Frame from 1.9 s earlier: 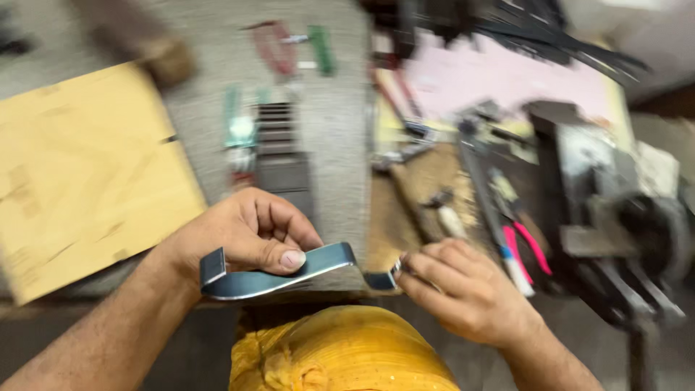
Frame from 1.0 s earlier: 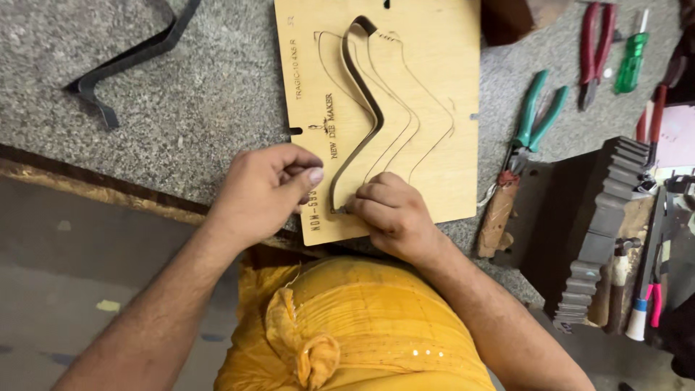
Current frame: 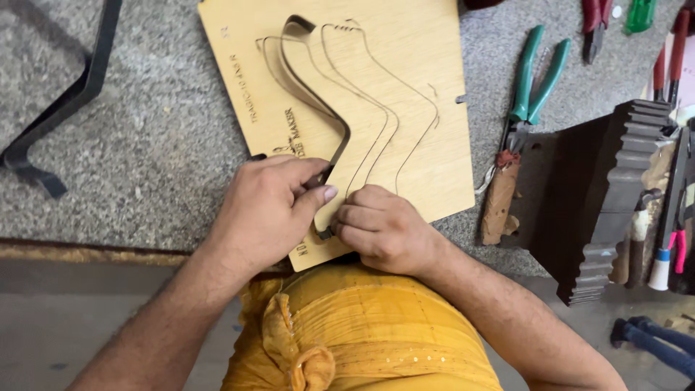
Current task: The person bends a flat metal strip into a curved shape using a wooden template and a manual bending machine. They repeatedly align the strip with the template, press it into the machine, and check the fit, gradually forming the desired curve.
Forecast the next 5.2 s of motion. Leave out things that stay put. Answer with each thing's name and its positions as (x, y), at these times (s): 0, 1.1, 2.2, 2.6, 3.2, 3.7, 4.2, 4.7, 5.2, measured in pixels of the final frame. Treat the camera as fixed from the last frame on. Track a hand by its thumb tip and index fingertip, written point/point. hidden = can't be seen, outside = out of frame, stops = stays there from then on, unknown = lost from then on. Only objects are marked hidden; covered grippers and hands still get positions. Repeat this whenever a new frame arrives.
curved steel strip: (345, 128) (347, 131) outside outside outside outside outside outside outside
left hand: (326, 188)/(323, 166) (330, 187)/(330, 164) outside outside outside outside outside outside outside
right hand: (354, 248)/(340, 232) (354, 244)/(340, 235) outside (647, 366)/(646, 387) (642, 386)/outside (640, 390)/outside (635, 389)/outside (642, 376)/(640, 381) outside

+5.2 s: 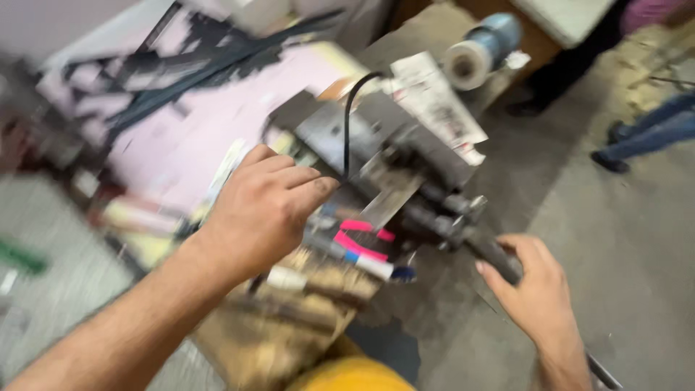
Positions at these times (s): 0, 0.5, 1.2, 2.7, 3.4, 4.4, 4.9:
curved steel strip: (344, 176) outside outside outside outside outside outside
left hand: (298, 202)/(326, 188) outside outside outside outside outside outside
right hand: (483, 269)/(501, 246) outside outside outside outside outside outside

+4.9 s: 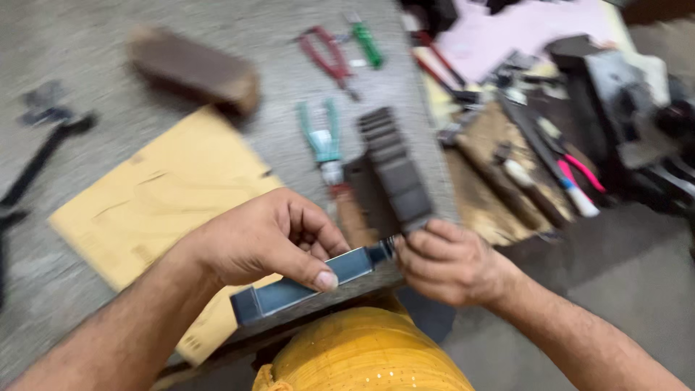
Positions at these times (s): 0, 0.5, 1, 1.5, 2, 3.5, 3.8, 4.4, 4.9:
curved steel strip: (342, 268) (612, 121) (640, 80) (633, 85) (629, 85) outside outside (242, 283) (213, 216)
bending machine's long steel lever: hidden outside outside (685, 342) (689, 344) outside outside hidden hidden
left hand: (323, 277)/(343, 258) (588, 140)/(603, 124) (619, 95)/(616, 91) (606, 99)/(602, 99) (598, 98)/(607, 97) (673, 82)/outside (694, 120)/(686, 110) (162, 313)/(199, 308) (146, 313)/(161, 307)
right hand: (400, 261)/(399, 258) (685, 259)/outside outside (677, 335)/(686, 347) (678, 337)/(687, 344) (686, 302)/outside outside (345, 316)/(338, 315) (247, 298)/(226, 298)

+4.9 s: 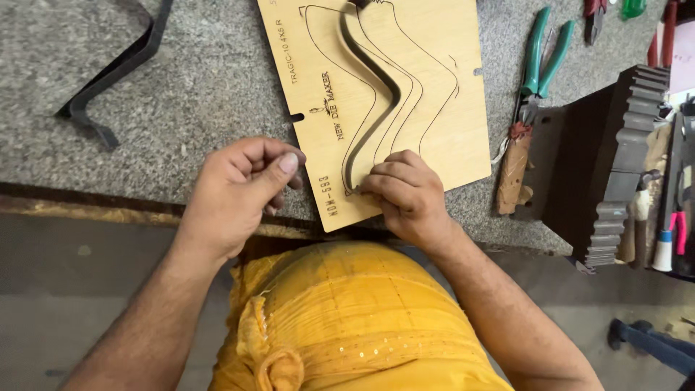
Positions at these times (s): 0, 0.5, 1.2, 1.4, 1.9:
curved steel strip: (395, 93) (375, 98) (378, 104) stops
left hand: (291, 161)/(301, 163) (339, 164)/(338, 152) (347, 155)/(350, 141) (361, 156)/(354, 141) (364, 148)/(358, 130)

